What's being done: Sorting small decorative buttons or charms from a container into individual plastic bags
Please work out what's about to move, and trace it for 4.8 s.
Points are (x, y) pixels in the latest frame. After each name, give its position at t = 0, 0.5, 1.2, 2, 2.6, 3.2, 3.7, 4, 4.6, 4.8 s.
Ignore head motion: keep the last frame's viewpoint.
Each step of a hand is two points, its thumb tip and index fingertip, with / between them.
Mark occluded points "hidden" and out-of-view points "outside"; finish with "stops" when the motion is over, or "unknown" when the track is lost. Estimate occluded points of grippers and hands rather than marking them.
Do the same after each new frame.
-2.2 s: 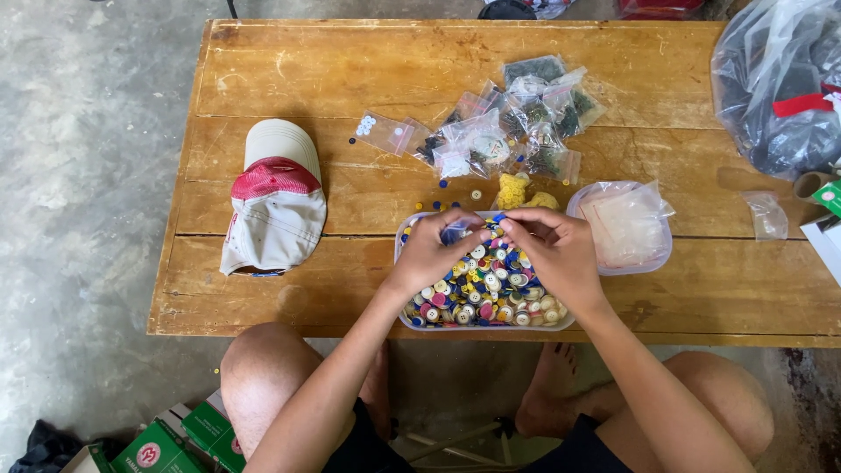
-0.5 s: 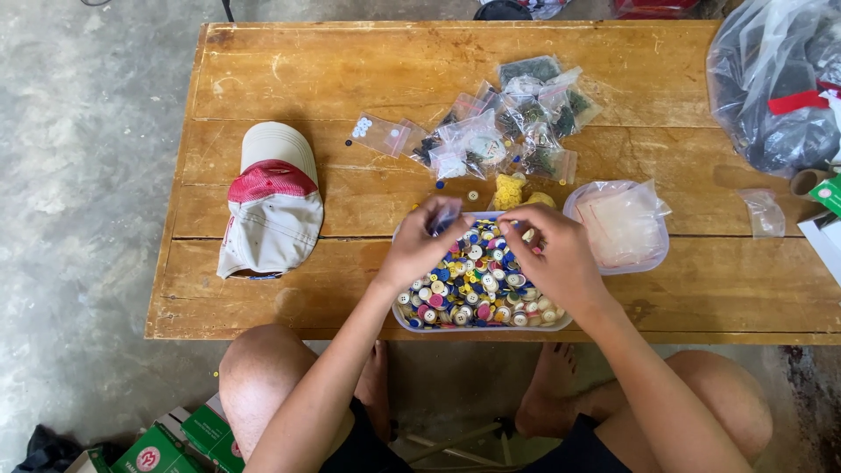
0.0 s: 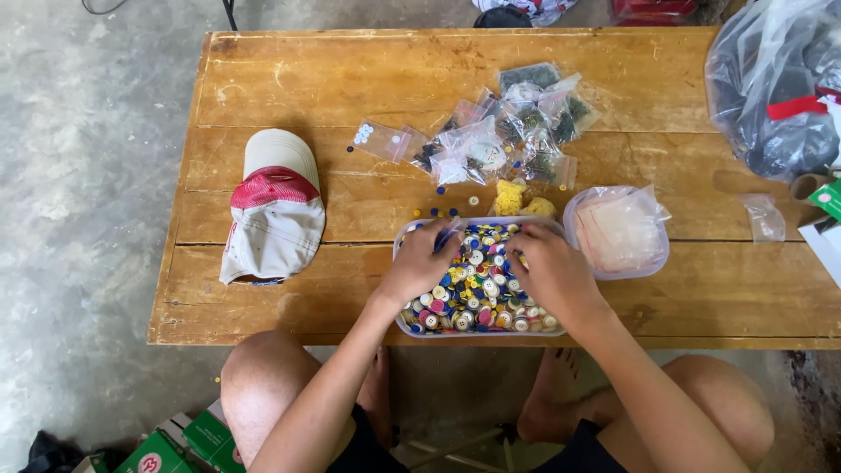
small clear zip bag of blue buttons: (447, 235) (461, 240) (441, 223) (462, 249) (462, 240) (474, 255) (473, 246) (475, 253) (448, 224) (445, 216)
left hand: (459, 234)/(460, 233) (465, 239)/(469, 240) (456, 232)/(455, 223) (472, 264)/(473, 247) (484, 241)/(481, 224) (501, 273)/(496, 231) (495, 266)/(474, 236) (495, 274)/(476, 243) (449, 200)/(457, 211) (464, 201)/(455, 203)
right hand: (509, 257)/(506, 249) (505, 267)/(505, 260) (492, 255)/(487, 256) (493, 263)/(490, 257) (502, 254)/(497, 240) (500, 250)/(486, 238) (510, 243)/(495, 230) (511, 242)/(492, 231) (532, 252)/(530, 233) (513, 262)/(510, 239)

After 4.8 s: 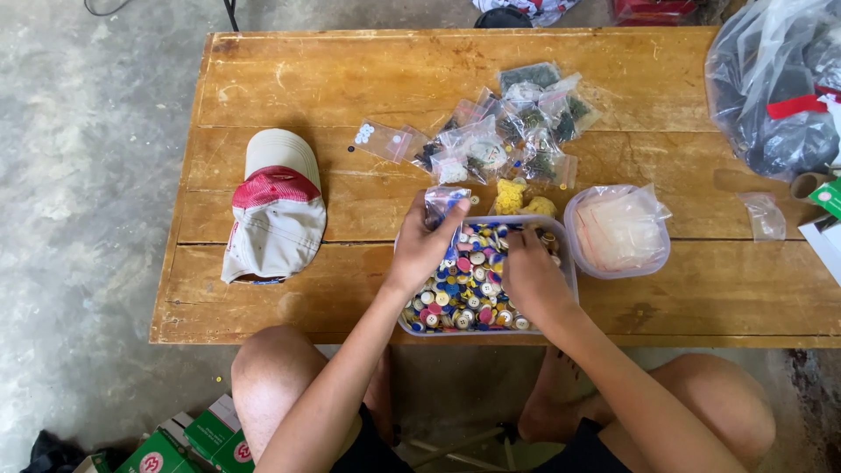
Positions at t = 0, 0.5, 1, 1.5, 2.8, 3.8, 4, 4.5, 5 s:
small clear zip bag of blue buttons: (445, 214) (445, 199) (421, 206) (431, 218) (426, 210) (444, 221) (445, 220) (450, 224) (468, 222)
small blue button: hidden hidden hidden hidden (450, 244) (478, 231) (479, 228) (484, 226) (508, 210)
left hand: (465, 199)/(456, 202) (458, 188)/(451, 181) (419, 190)/(435, 197) (423, 189)/(435, 203) (447, 206)/(443, 205) (475, 226)/(468, 210) (472, 224)/(465, 209) (482, 221)/(474, 209) (468, 210)/(481, 205)
right hand: (514, 261)/(510, 238) (479, 255)/(469, 244) (450, 298)/(440, 277) (507, 277)/(507, 254) (453, 254)/(452, 241) (479, 243)/(480, 226) (483, 236)/(483, 223) (485, 234)/(484, 219) (513, 214)/(509, 199)

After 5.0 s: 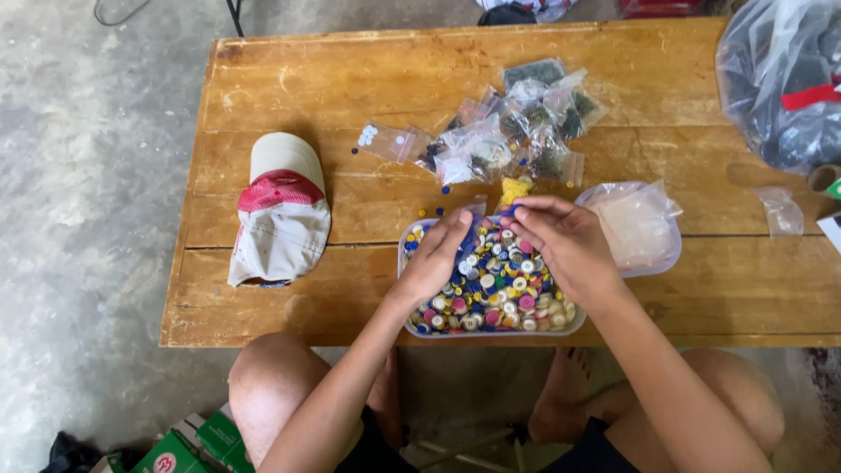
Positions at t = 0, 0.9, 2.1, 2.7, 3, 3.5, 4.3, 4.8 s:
small clear zip bag of blue buttons: (470, 223) (470, 234) (436, 218) (425, 213) (432, 211) (445, 218) stops
small blue button: (511, 210) (492, 225) hidden hidden hidden hidden hidden hidden
left hand: (470, 211)/(484, 205) (501, 244)/(491, 205) (433, 193)/(435, 191) (425, 189)/(445, 198) (427, 189)/(438, 189) (477, 231)/(452, 193) (474, 231)/(461, 191) (478, 230)/(464, 195)
right hand: (516, 215)/(513, 199) (498, 226)/(491, 211) (496, 260)/(471, 248) (474, 268)/(463, 253) (465, 276)/(462, 250) (484, 248)/(476, 237) (490, 236)/(483, 221) (487, 234)/(477, 223)

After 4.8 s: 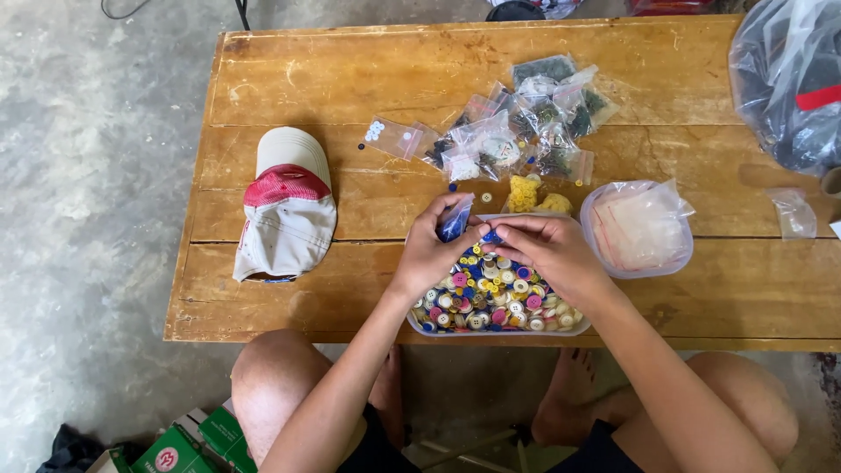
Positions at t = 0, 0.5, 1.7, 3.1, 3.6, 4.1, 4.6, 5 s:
left hand: (487, 228)/(473, 192) (487, 229)/(475, 192) (492, 241)/(487, 210) (492, 233)/(481, 223) (493, 235)/(482, 222) (493, 235)/(485, 224) (491, 234)/(485, 225) (488, 226)/(482, 218)
right hand: (496, 232)/(486, 221) (495, 230)/(486, 225) (501, 230)/(495, 224) (504, 237)/(488, 215) (502, 242)/(484, 223) (503, 247)/(488, 229) (503, 243)/(489, 228) (520, 242)/(503, 215)

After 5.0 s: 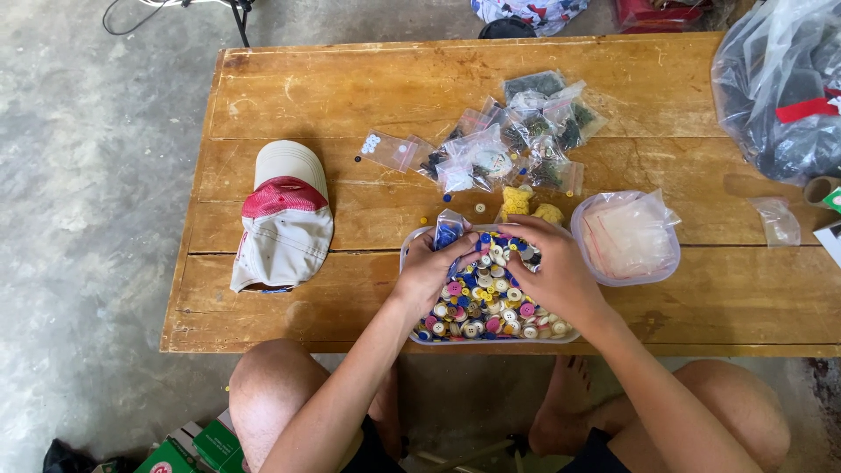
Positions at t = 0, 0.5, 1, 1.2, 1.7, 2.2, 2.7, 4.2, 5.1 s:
small clear zip bag of blue buttons: (448, 231) (456, 236) (463, 237) (473, 241) (475, 251) (473, 244) (420, 215) (447, 234) (460, 249)
small blue button: (489, 246) (490, 248) (500, 231) (504, 224) hidden hidden hidden hidden hidden
left hand: (481, 236)/(476, 228) (484, 243)/(479, 233) (494, 246)/(489, 224) (499, 246)/(493, 223) (507, 269)/(496, 237) (504, 257)/(493, 231) (442, 205)/(441, 204) (468, 244)/(462, 231) (469, 261)/(467, 238)
right hand: (513, 251)/(496, 225) (491, 252)/(485, 236) (497, 243)/(488, 235) (512, 230)/(510, 223) (495, 249)/(490, 232) (505, 238)/(498, 217) (496, 251)/(496, 244) (480, 293)/(477, 270) (498, 255)/(492, 246)

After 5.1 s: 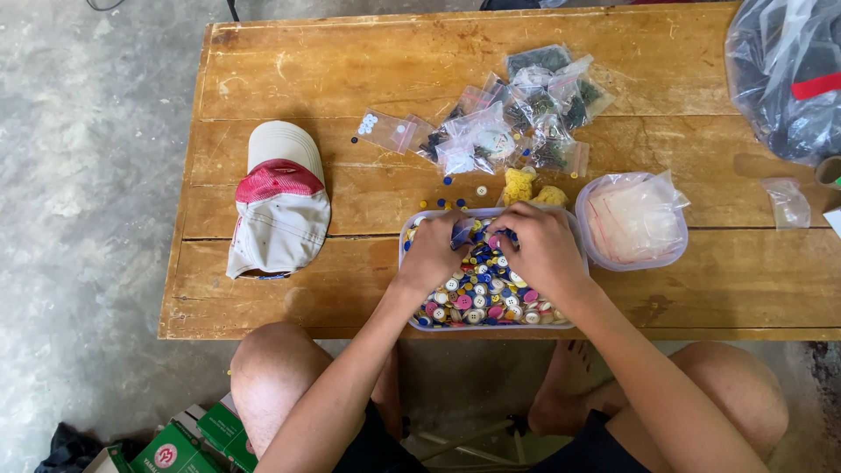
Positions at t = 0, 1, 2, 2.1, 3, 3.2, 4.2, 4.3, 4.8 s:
left hand: (471, 246)/(469, 222) (478, 251)/(477, 229) (470, 232)/(468, 221) (468, 231)/(468, 220) (474, 236)/(477, 219) (468, 232)/(468, 219) (457, 253)/(458, 243) (458, 252)/(457, 241) (479, 223)/(478, 215)
right hand: (500, 239)/(494, 230) (491, 240)/(486, 239) (485, 234)/(486, 219) (488, 234)/(488, 216) (498, 227)/(489, 213) (514, 220)/(509, 202) (480, 261)/(479, 252) (479, 256)/(476, 251) (486, 222)/(483, 211)

